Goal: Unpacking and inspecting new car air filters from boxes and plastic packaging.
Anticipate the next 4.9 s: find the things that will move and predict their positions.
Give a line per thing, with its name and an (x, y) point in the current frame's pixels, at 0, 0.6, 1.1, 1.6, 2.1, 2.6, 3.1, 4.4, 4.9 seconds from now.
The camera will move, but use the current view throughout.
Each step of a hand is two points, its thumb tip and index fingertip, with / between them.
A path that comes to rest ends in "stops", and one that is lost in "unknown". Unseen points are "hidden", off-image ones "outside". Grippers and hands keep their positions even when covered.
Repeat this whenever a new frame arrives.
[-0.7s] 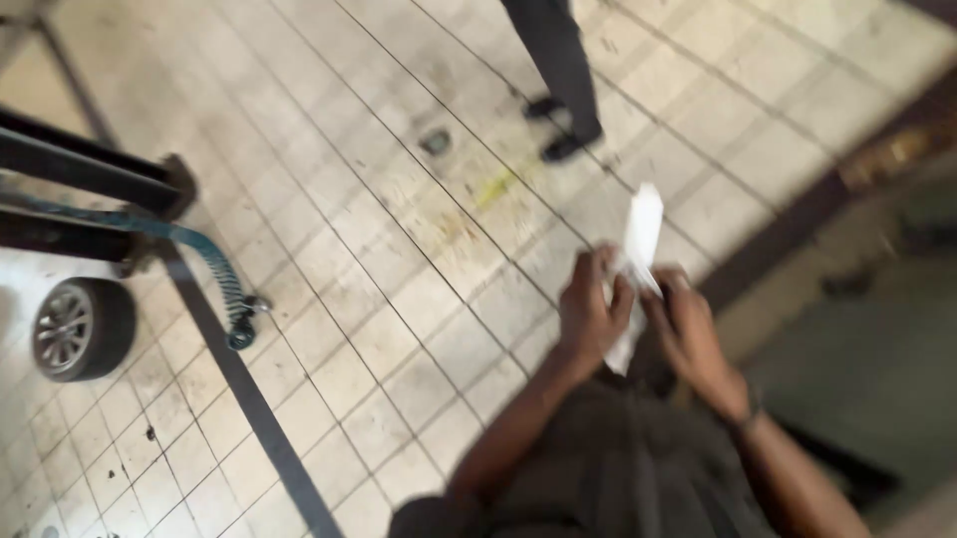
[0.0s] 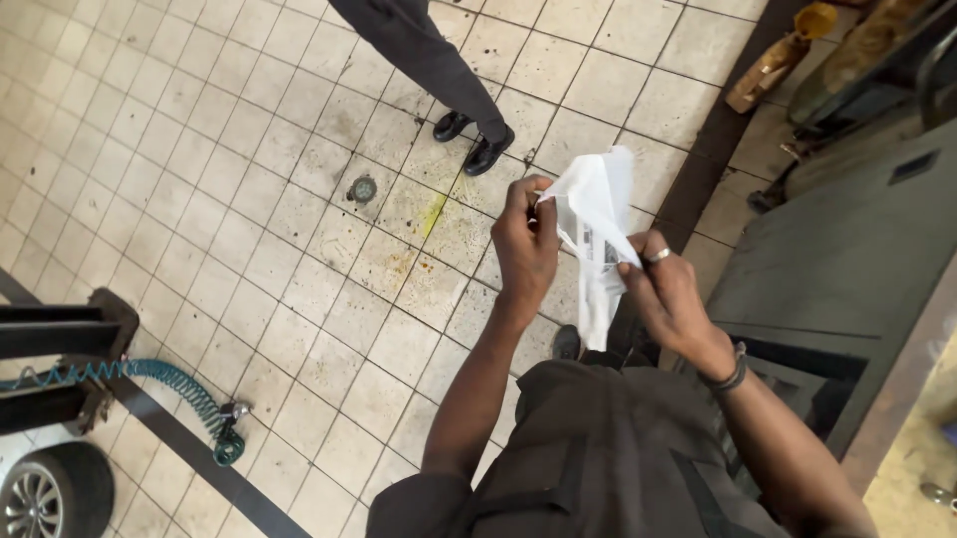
white plastic filter bag: (597, 224) (626, 245) (710, 261) (755, 316) (809, 211) (827, 176) (795, 163) (704, 150) (728, 169)
gray pleated cabin air filter: hidden hidden hidden hidden (814, 225) (823, 196) (794, 189) (693, 156) (701, 184)
left hand: (548, 199)/(550, 184) (600, 182)/(600, 165) (712, 305)/(713, 290) (759, 357)/(759, 336) (814, 305)/(797, 272) (815, 290)/(793, 258) (785, 291)/(768, 285) (631, 190)/(616, 146) (641, 195)/(618, 136)
right hand: (630, 261)/(628, 256) (655, 284)/(650, 272) (738, 286)/(733, 282) (775, 319)/(775, 345) (872, 210)/(855, 232) (911, 157)/(881, 181) (882, 144)/(860, 176) (820, 153)/(792, 171) (813, 148)/(794, 172)

